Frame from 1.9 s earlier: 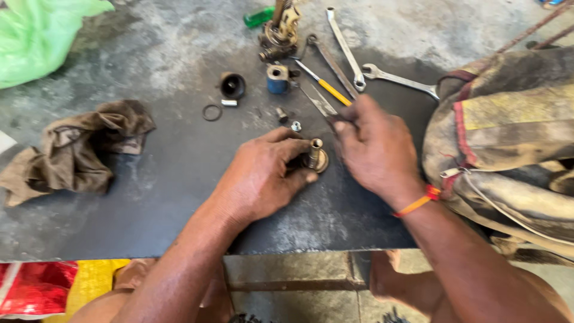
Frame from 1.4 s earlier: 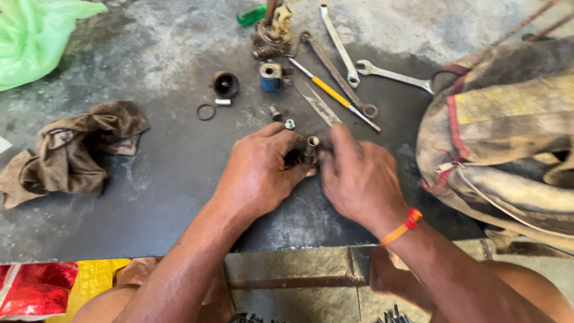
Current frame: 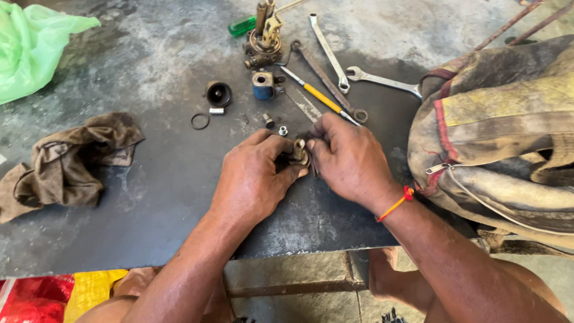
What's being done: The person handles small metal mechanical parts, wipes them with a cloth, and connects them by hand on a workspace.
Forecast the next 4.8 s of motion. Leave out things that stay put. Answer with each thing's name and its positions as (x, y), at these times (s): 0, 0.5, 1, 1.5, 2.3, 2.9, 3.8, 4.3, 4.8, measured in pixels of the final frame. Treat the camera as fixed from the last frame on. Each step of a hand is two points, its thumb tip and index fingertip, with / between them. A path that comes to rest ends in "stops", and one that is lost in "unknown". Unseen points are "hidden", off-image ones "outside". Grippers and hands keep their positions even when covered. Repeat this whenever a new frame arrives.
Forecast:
brass tube with round flange: (300, 152) (296, 156) (293, 154) (297, 160) (301, 152) (300, 151) (299, 153) (301, 154) (261, 127)
dark folded emery cloth: (314, 137) (317, 147) (313, 156) (308, 145) (315, 140) (314, 144) (313, 149) (317, 127) (317, 143)
left hand: (304, 172)/(292, 151) (295, 169)/(292, 151) (299, 170)/(291, 149) (297, 172)/(292, 152) (300, 172)/(294, 154) (298, 172)/(293, 150) (299, 174)/(287, 150) (302, 171)/(293, 143) (248, 122)/(245, 101)
right hand: (314, 143)/(320, 137) (314, 148)/(322, 137) (310, 153)/(320, 145) (310, 150)/(320, 145) (310, 145)/(318, 137) (307, 151)/(313, 137) (307, 154)/(313, 141) (320, 125)/(329, 120) (318, 129)/(322, 131)

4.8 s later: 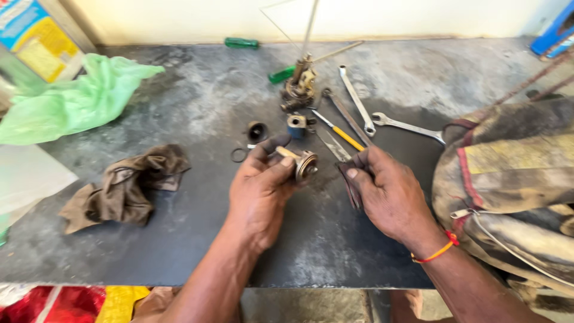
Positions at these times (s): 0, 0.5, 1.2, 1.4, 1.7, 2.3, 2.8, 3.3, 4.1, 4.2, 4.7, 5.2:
brass tube with round flange: (300, 163) (293, 172) (299, 177) (304, 174) (311, 176) (318, 176) (322, 175) (322, 179) (318, 192) (320, 182) (323, 187) (318, 184)
dark folded emery cloth: (350, 180) (354, 187) (349, 184) (339, 185) (342, 186) (332, 168) (335, 171) (332, 181) (332, 161) (344, 172) (335, 163) (334, 156)
left hand: (289, 158)/(287, 139) (285, 145)/(292, 142) (261, 134)/(311, 151) (271, 133)/(307, 157) (289, 142)/(307, 160) (308, 154)/(314, 151) (311, 152)/(315, 145) (310, 144)/(313, 145) (312, 153)/(312, 149) (305, 146)/(305, 141) (307, 139)/(315, 148) (296, 157)/(311, 171)
right hand: (351, 168)/(356, 170) (351, 179)/(342, 178) (346, 169)/(342, 165) (340, 171)/(336, 168) (343, 171)/(338, 167) (321, 173)/(328, 167) (343, 177)/(342, 171) (333, 178)/(338, 173) (336, 155)/(338, 156) (340, 164)/(339, 166) (339, 163)/(341, 166) (337, 152)/(344, 153)

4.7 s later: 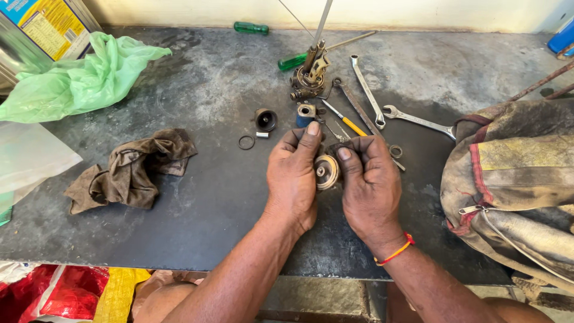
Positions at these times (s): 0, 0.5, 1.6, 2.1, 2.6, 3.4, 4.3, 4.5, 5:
brass tube with round flange: (326, 172) (321, 169) (332, 172) (330, 176) (332, 160) (330, 171) (330, 158) (330, 160) (336, 178)
dark folded emery cloth: (339, 149) (339, 142) (330, 143) (329, 148) (351, 141) (327, 136) (353, 159) (347, 155) (354, 160)
left hand: (312, 123)/(319, 133) (300, 142)/(314, 157) (317, 143)/(334, 161) (317, 140)/(334, 164) (312, 126)/(327, 148) (314, 139)/(335, 151) (306, 121)/(322, 151) (306, 123)/(338, 151) (316, 126)/(337, 157)
right hand: (343, 149)/(345, 151) (341, 138)/(348, 139) (330, 137)/(335, 136) (335, 149)/(340, 152) (356, 144)/(358, 148) (327, 135)/(327, 135) (348, 155)/(346, 157) (350, 153)/(347, 154) (355, 156)/(351, 155)

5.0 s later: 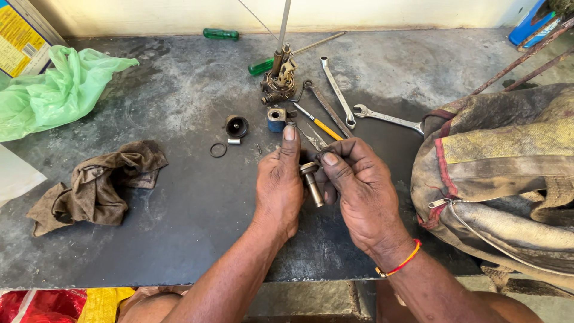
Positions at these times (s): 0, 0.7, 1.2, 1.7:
brass tube with round flange: (311, 180) (304, 163) (304, 171) (304, 184)
dark folded emery cloth: (326, 161) (334, 150) (343, 163) (340, 172)
left hand: (287, 130)/(311, 160) (284, 134)/(309, 155) (305, 139)/(312, 160) (327, 156)/(331, 151)
right hand: (327, 158)/(324, 157) (335, 152)/(333, 147) (342, 145)/(337, 140) (337, 151)/(343, 144)

